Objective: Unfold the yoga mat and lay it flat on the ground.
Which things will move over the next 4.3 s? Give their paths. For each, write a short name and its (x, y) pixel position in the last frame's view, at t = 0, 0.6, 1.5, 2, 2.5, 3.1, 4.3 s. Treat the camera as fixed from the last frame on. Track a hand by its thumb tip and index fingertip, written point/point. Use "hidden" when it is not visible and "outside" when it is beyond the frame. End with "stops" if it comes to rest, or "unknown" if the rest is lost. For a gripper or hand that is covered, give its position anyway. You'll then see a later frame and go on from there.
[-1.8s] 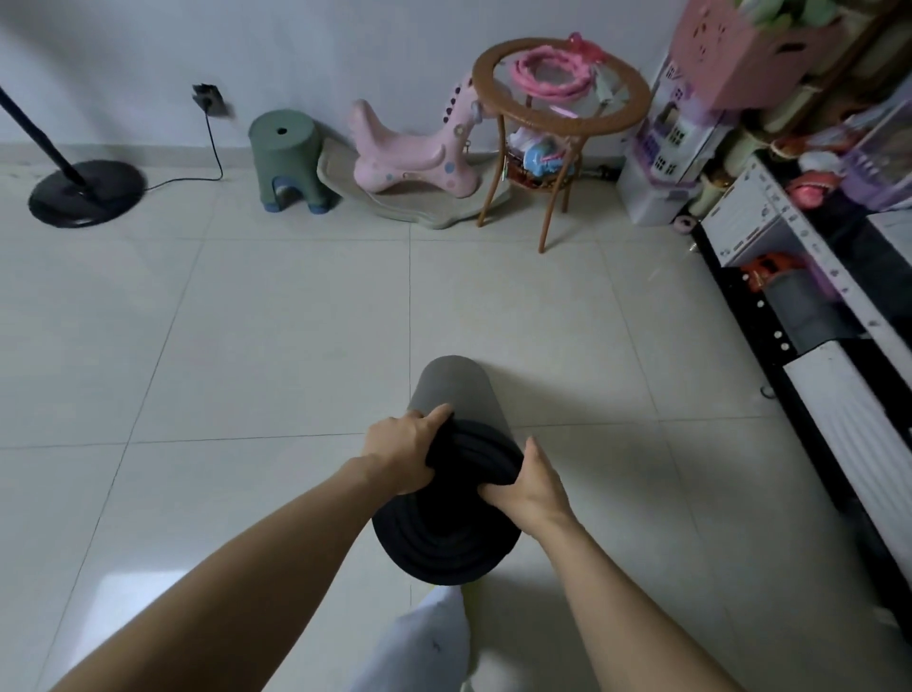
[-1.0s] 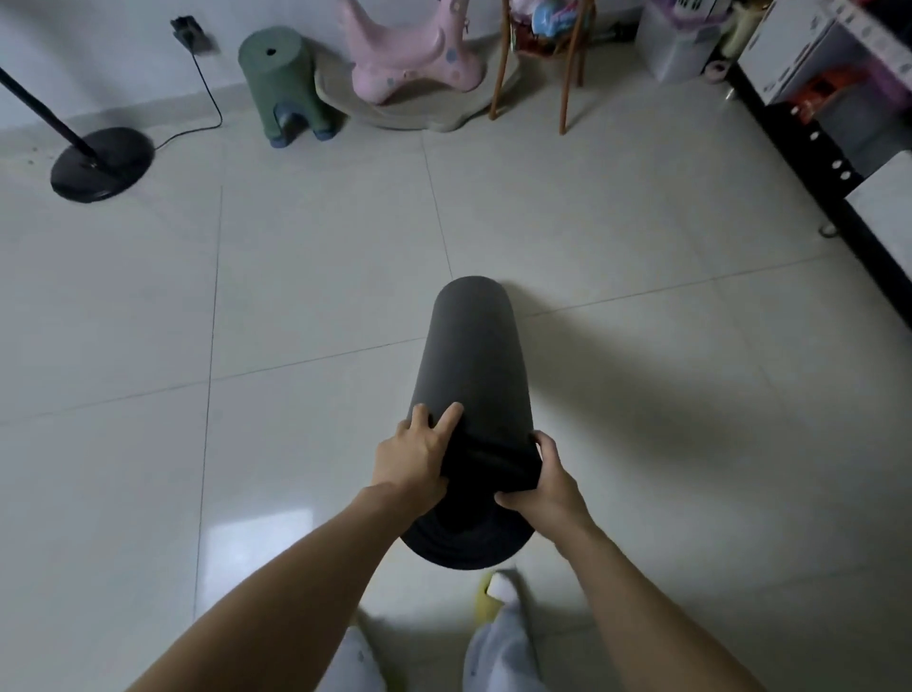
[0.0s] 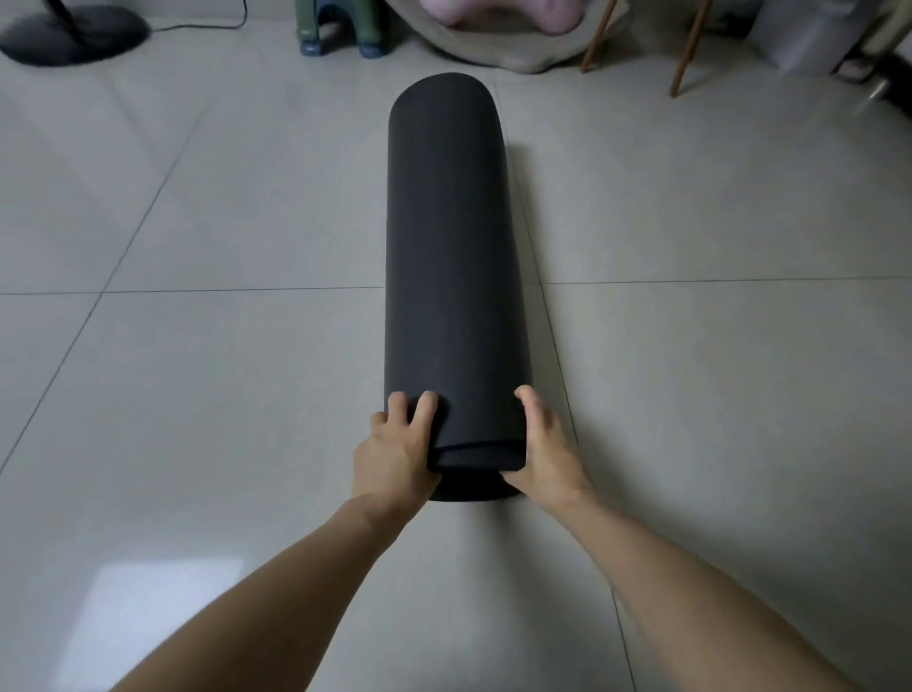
black yoga mat: (453, 285) (460, 304) (366, 311) (300, 336) (335, 325) (372, 332) (199, 402)
left hand: (430, 462)/(429, 404) (524, 445)/(512, 385) (316, 389)/(347, 319) (115, 474)/(120, 416) (416, 431)/(454, 374) (432, 503)/(448, 430) (180, 528)/(246, 482)
right hand: (500, 467)/(515, 386) (564, 439)/(532, 397) (366, 329)/(391, 291) (333, 421)/(334, 386) (480, 385)/(503, 378) (519, 417)/(590, 341) (359, 482)/(419, 381)

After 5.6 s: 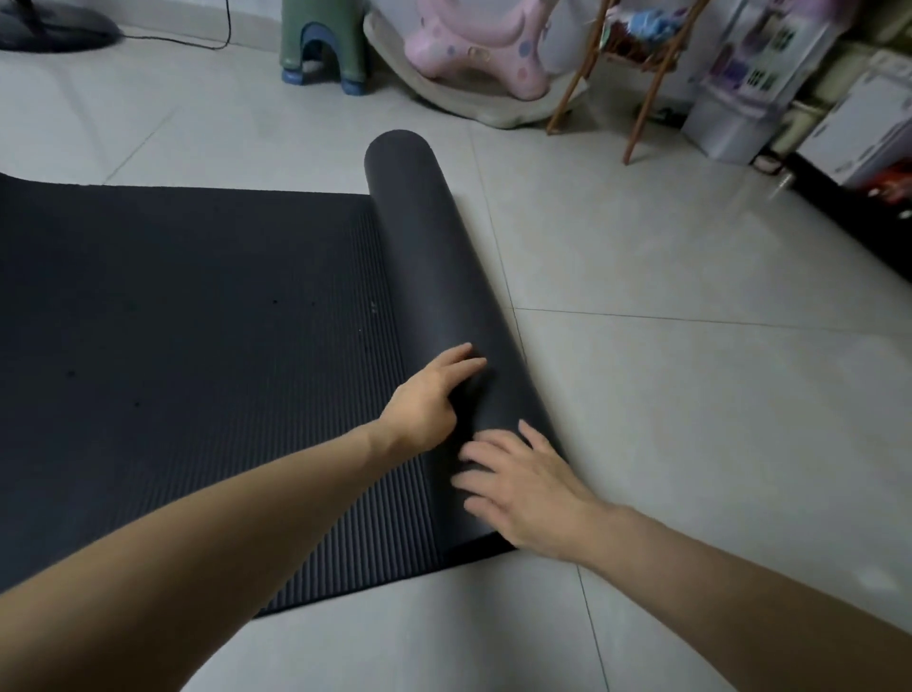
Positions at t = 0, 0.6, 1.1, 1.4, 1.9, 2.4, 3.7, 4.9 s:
black yoga mat: (249, 350) (324, 345) (276, 345) (190, 346) (6, 356) (52, 365) (286, 353) (63, 361)
left hand: (435, 399)/(480, 353) (462, 571)/(488, 492) (376, 505)/(429, 472) (259, 497)/(337, 472) (11, 525)/(125, 490) (270, 425)/(332, 368) (479, 464)/(526, 398) (135, 503)/(213, 466)
right hand: (459, 491)/(446, 469) (567, 471)/(613, 391) (549, 477)/(582, 374) (469, 486)/(503, 380) (293, 533)/(350, 415) (376, 531)/(405, 441) (526, 484)/(572, 406) (377, 457)/(387, 355)

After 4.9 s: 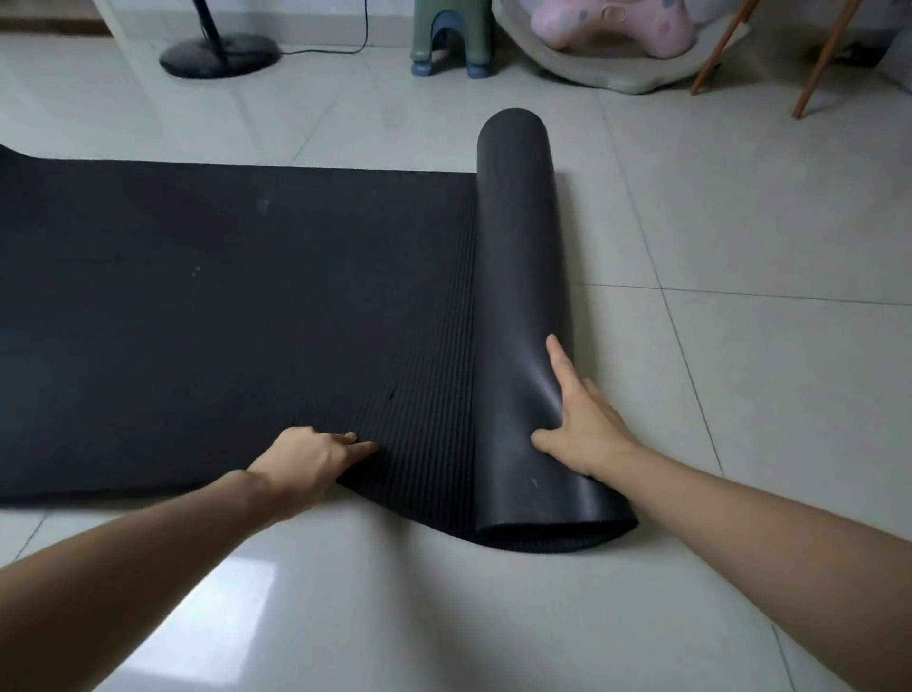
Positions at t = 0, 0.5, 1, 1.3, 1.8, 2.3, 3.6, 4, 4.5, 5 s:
black yoga mat: (271, 328) (261, 339) (348, 343) (385, 346) (396, 344) (327, 342) (406, 353) stops
left hand: (330, 450)/(386, 426) (423, 417)/(428, 383) (609, 454)/(631, 388) (607, 553)/(620, 479) (531, 517)/(584, 481) (388, 491)/(439, 455) (568, 454)/(564, 420) (591, 317)/(570, 292) (572, 221)/(555, 206) (563, 180)/(546, 171)
right hand: (538, 431)/(551, 330) (524, 455)/(553, 364) (619, 448)/(617, 443) (686, 514)/(744, 431) (796, 481)/(769, 383) (649, 453)/(641, 367) (608, 385)/(628, 349) (603, 320)/(621, 296) (586, 221)/(594, 212) (576, 181)/(580, 172)

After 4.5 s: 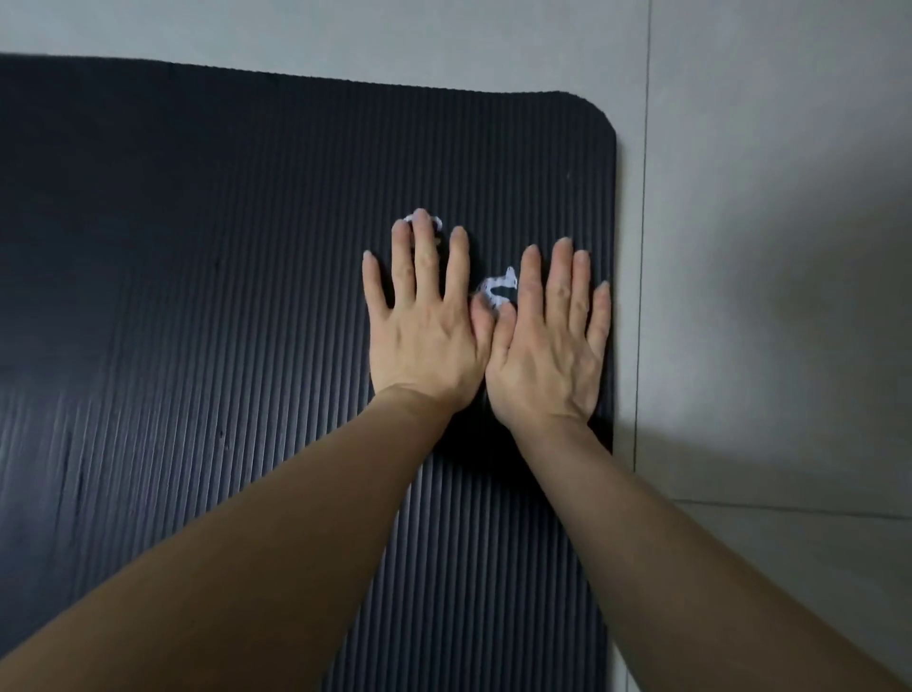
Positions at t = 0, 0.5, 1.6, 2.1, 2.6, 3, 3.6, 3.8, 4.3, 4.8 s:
left hand: (476, 289)/(447, 221) (481, 116)/(448, 59) (486, 171)/(463, 108) outside/(340, 644) outside/(312, 653) outside/(309, 650) outside/(309, 685) outside unknown
right hand: (509, 302)/(541, 244) (516, 119)/(537, 70) (478, 460)/(501, 385) (489, 532)/(521, 455) outside/(492, 623) outside/(502, 645) outside outside unknown

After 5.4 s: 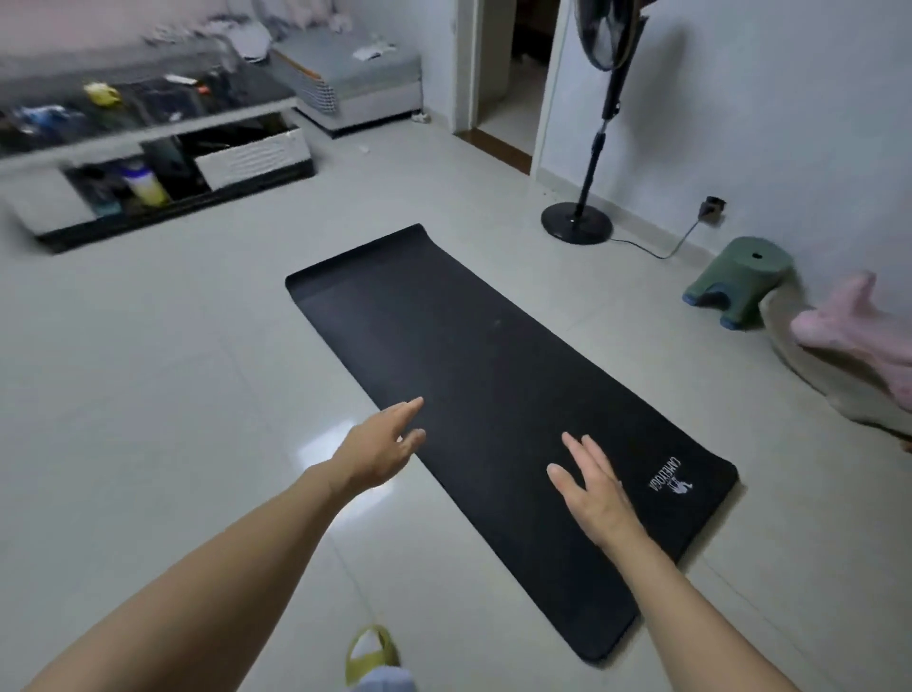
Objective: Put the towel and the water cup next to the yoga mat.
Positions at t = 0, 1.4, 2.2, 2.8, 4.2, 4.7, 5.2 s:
left hand: (421, 426)/(420, 392) outside outside outside outside outside outside
right hand: (549, 464)/(559, 431) outside outside outside outside outside outside

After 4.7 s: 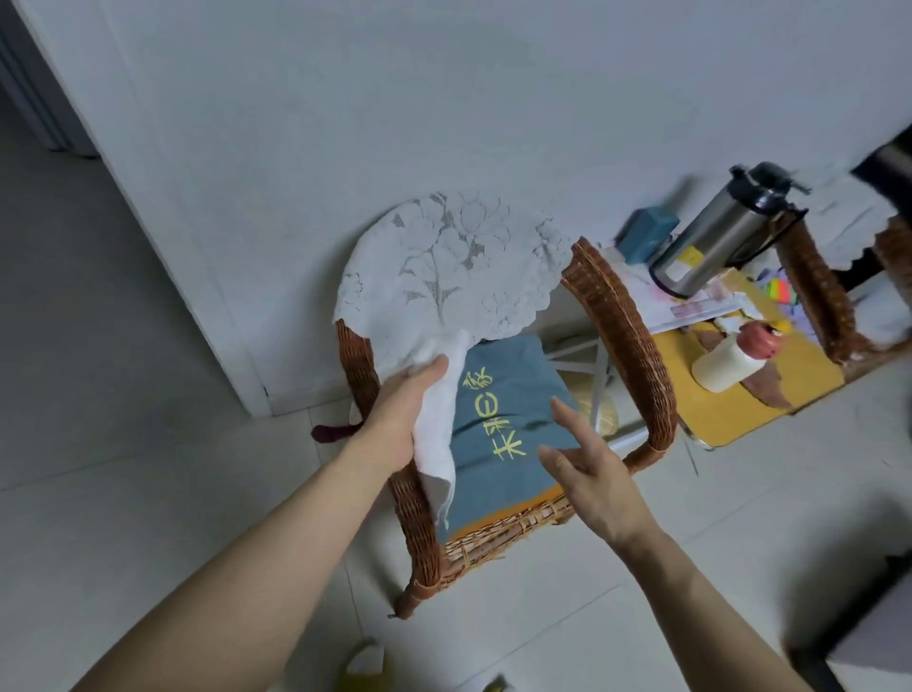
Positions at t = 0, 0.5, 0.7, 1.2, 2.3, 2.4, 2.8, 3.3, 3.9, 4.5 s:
small white towel: (435, 414) (695, 412) (755, 439) (802, 380) (805, 297) (804, 303) (811, 306) (846, 393) outside hidden
white water bottle with pink lid: (735, 358) (735, 358) (735, 358) (735, 358) (736, 359) (735, 358) (766, 323) (764, 351) outside outside
left hand: (448, 360)/(444, 368) (712, 370)/(702, 358) (783, 376)/(754, 358) (828, 329)/(818, 323) (790, 265)/(795, 265) (790, 271)/(788, 270) (788, 273)/(790, 273) (813, 350)/(813, 351) outside unknown
right hand: (537, 446)/(548, 395) (783, 444)/(798, 394) (871, 450)/(880, 401) (899, 392)/(907, 356) (768, 330)/(754, 316) (767, 330)/(754, 319) (799, 290)/(792, 284) (817, 324)/(804, 312) outside unknown

